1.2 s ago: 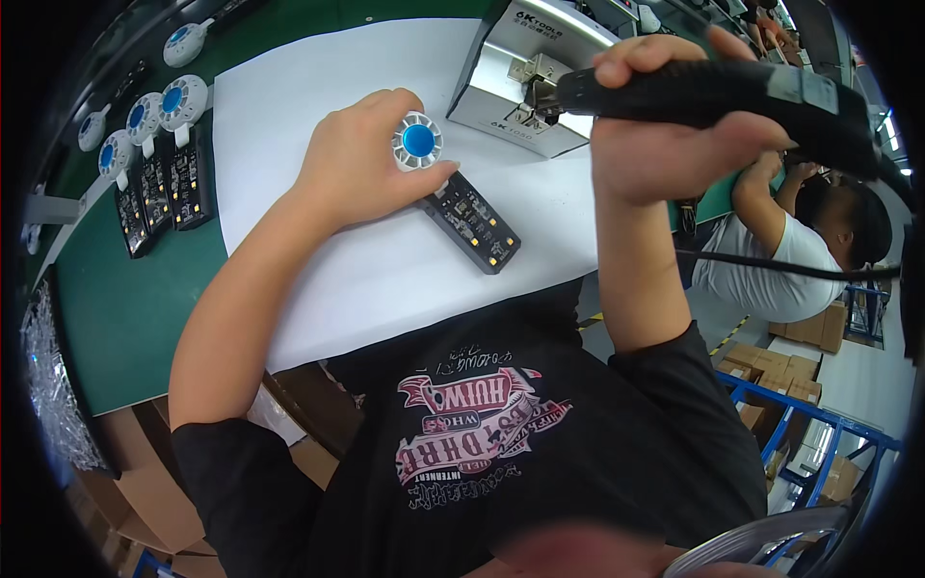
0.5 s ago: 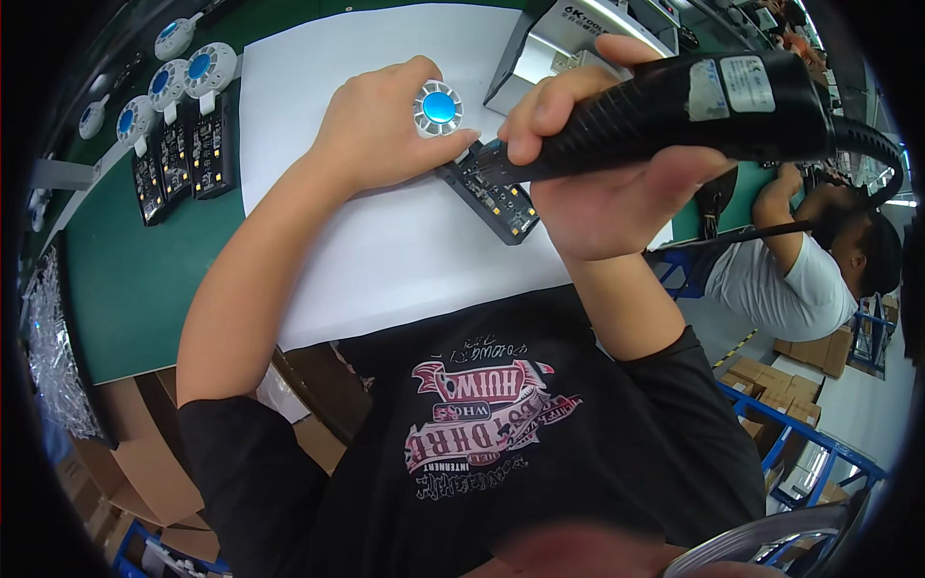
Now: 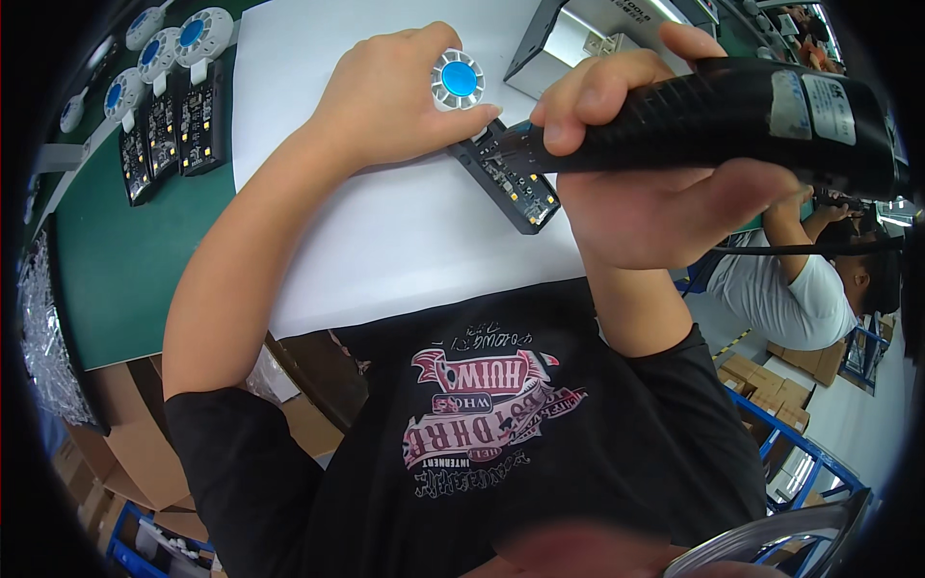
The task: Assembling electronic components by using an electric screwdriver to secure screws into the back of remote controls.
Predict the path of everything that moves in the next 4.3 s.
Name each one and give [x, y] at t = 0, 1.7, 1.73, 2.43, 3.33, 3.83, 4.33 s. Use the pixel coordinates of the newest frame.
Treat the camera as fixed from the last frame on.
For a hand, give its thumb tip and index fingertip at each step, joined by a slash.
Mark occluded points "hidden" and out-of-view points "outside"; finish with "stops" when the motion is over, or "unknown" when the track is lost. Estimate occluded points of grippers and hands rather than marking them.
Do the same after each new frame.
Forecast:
black electric screwdriver: [708, 127] [738, 161] [738, 162] [734, 163] [812, 160] [751, 147] [722, 153]
handheld fan with open black handle: [491, 144] [476, 122] [476, 122] [477, 122] [471, 120] [472, 106] [469, 110]
left hand: [483, 110]/[449, 59] [462, 86]/[430, 40] [463, 87]/[430, 40] [465, 89]/[431, 40] [456, 86]/[428, 41] [456, 72]/[421, 30] [459, 75]/[421, 31]
right hand: [802, 257]/[685, 16] [793, 242]/[725, 90] [794, 243]/[728, 91] [791, 236]/[726, 87] [849, 236]/[800, 69] [817, 227]/[730, 48] [782, 241]/[692, 62]

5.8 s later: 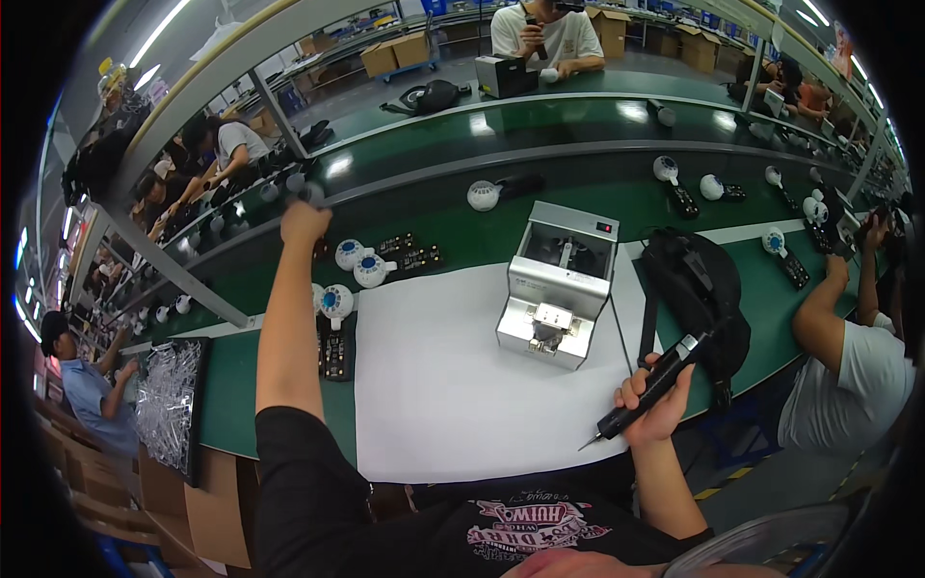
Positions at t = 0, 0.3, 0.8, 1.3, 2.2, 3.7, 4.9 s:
black electric screwdriver: [650, 387] [652, 383] [624, 311] [595, 321] [533, 347] [520, 360] [581, 369]
handheld fan with open black handle: [309, 202] [439, 321] [483, 382] [491, 393] [494, 395] [494, 393] [493, 377]
left hand: [331, 216]/[301, 203] [448, 316]/[422, 249] [491, 361]/[479, 318] [499, 371]/[485, 338] [497, 371]/[485, 337] [497, 366]/[480, 337] [490, 351]/[470, 321]
right hand: [694, 366]/[653, 354] [700, 363]/[656, 347] [644, 346]/[602, 270] [609, 359]/[589, 264] [558, 380]/[517, 305] [567, 392]/[496, 317] [635, 399]/[556, 326]

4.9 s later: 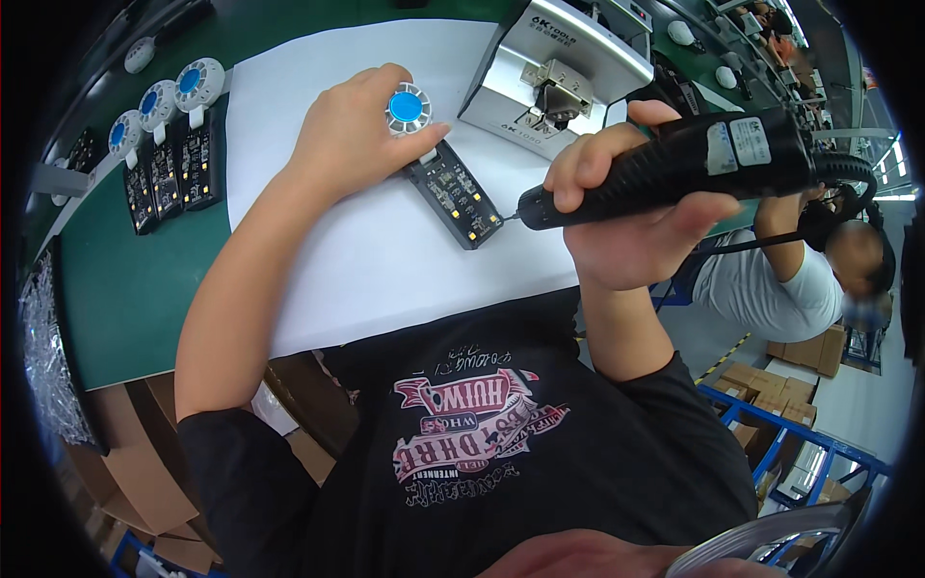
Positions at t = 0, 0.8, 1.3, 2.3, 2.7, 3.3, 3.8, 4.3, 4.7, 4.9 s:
black electric screwdriver: [672, 166] [716, 75] [659, 183] [665, 221] [661, 218] [646, 212] [655, 206] [751, 160] [712, 84] [658, 118]
handheld fan with open black handle: [439, 169] [456, 170] [423, 166] [373, 76] outside stops
handheld fan with open black handle: hidden outside outside outside outside [314, 36] [392, 142] [454, 182] [459, 203] [450, 202]
left hand: [438, 129]/[403, 89] [435, 127]/[401, 89] [432, 113]/[396, 77] [343, 61]/[290, 57] outside [206, 26]/[186, 31] [405, 151]/[360, 67] [455, 138]/[424, 87] [459, 167]/[433, 114] [458, 160]/[428, 113]
right hand: [744, 230]/[638, 94] [781, 138]/[706, 16] [741, 254]/[641, 92] [708, 216]/[669, 183] [698, 214]/[667, 185] [689, 207]/[659, 178] [701, 202]/[666, 165] [812, 218]/[744, 97] [771, 117]/[671, 19] [753, 164]/[625, 44]

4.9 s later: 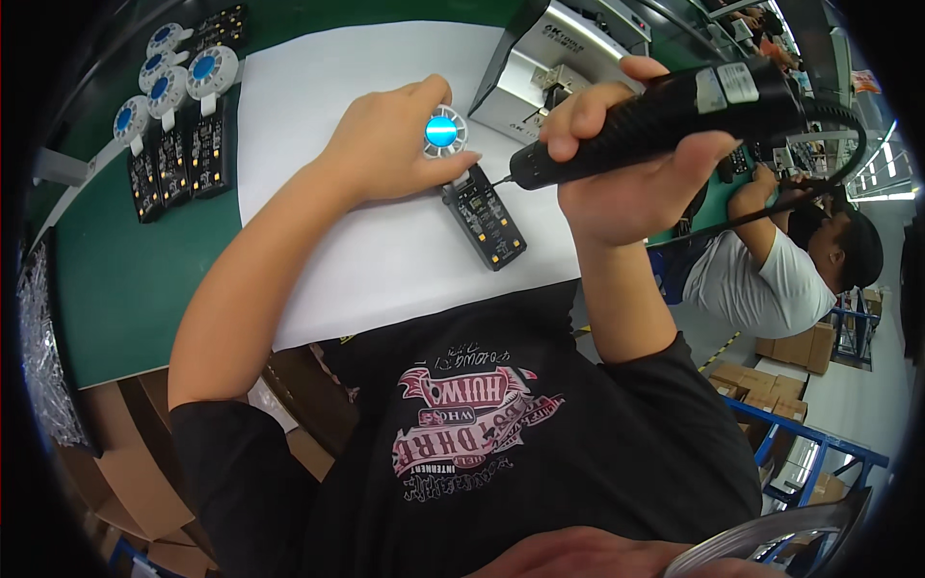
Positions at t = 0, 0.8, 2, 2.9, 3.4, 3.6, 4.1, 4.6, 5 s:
black electric screwdriver: [658, 123] [694, 144] [621, 125] [674, 166] [653, 144] [697, 152] [694, 137] [645, 167] [646, 147]
handheld fan with open black handle: [470, 194] [473, 189] [463, 169] [452, 153] [453, 148] [455, 153] [443, 141] [441, 147] [441, 130]
left hand: [467, 159]/[438, 114] [472, 161]/[442, 114] [464, 141]/[426, 99] [435, 118]/[403, 80] [437, 118]/[405, 80] [438, 122]/[407, 85] [426, 107]/[394, 71] stops
right hand: [741, 164]/[631, 57] [768, 208]/[683, 78] [703, 189]/[569, 67] [747, 227]/[654, 93] [724, 200]/[626, 94] [768, 214]/[689, 86] [767, 202]/[687, 68] [721, 232]/[624, 98] [710, 213]/[599, 91]

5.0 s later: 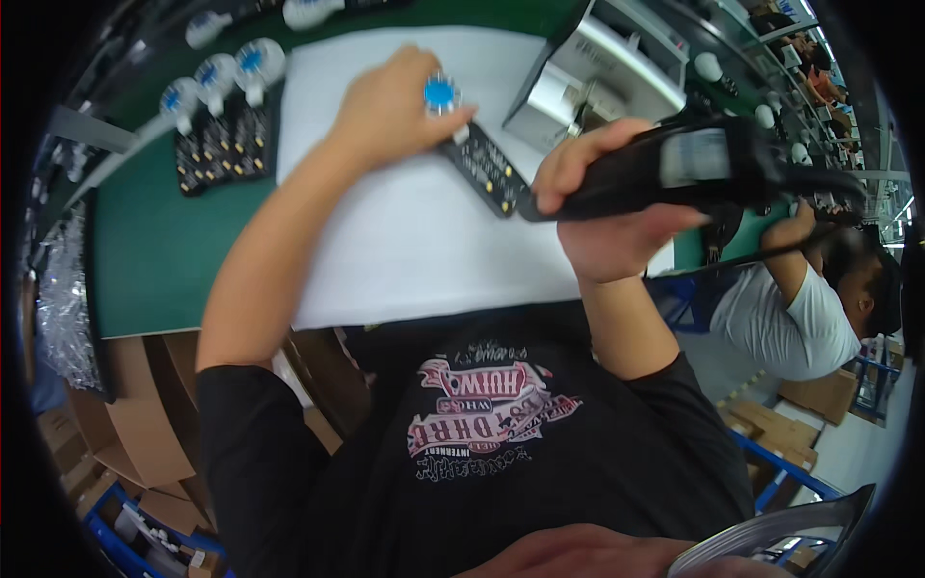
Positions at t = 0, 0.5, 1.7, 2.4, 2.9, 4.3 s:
black electric screwdriver: [658, 173] [657, 245] [648, 235] [764, 159] [687, 176] [664, 169]
handheld fan with open black handle: [470, 144] [432, 80] outside stops
handheld fan with open black handle: [256, 111] [256, 111] [324, 130] [508, 204] [506, 206] [499, 196]
left hand: [465, 118]/[434, 81] [399, 51]/[356, 30] [350, 95]/[325, 53] [508, 179]/[490, 121] [508, 175]/[486, 131] [498, 159]/[475, 118]
right hand: [719, 243]/[614, 116] [709, 235]/[670, 211] [702, 227]/[658, 194] [830, 235]/[766, 110] [779, 255]/[690, 107] [755, 224]/[650, 91]

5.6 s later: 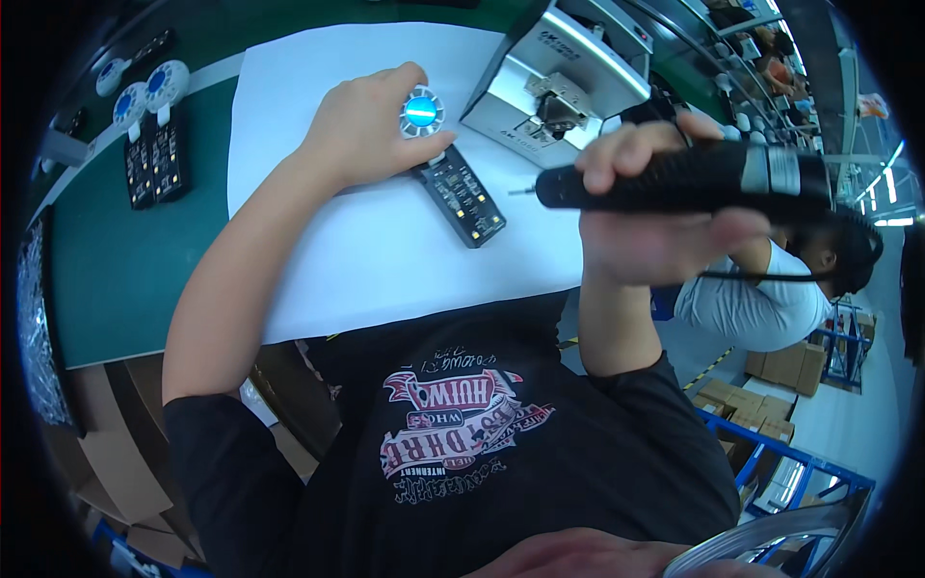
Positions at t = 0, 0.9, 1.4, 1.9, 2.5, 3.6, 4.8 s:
black electric screwdriver: [687, 179] [703, 159] [666, 173] [636, 213] [645, 199] [620, 215] [715, 114]
handheld fan with open black handle: [449, 173] [444, 174] [446, 162] [446, 163] [419, 161] [355, 5] [355, 5]
handheld fan with open black handle: [166, 130] [166, 130] [166, 130] [166, 130] [166, 130] [167, 144] [444, 180]
left hand: [442, 136]/[414, 92] [439, 138]/[411, 98] [434, 127]/[408, 86] [443, 128]/[412, 87] [424, 137]/[402, 79] [182, 93]/[161, 68] [436, 150]/[424, 92]
right hand: [763, 255]/[693, 107] [778, 221]/[689, 93] [745, 232]/[647, 97] [725, 289]/[619, 140] [705, 203]/[654, 159] [663, 200]/[623, 181] [771, 163]/[689, 49]

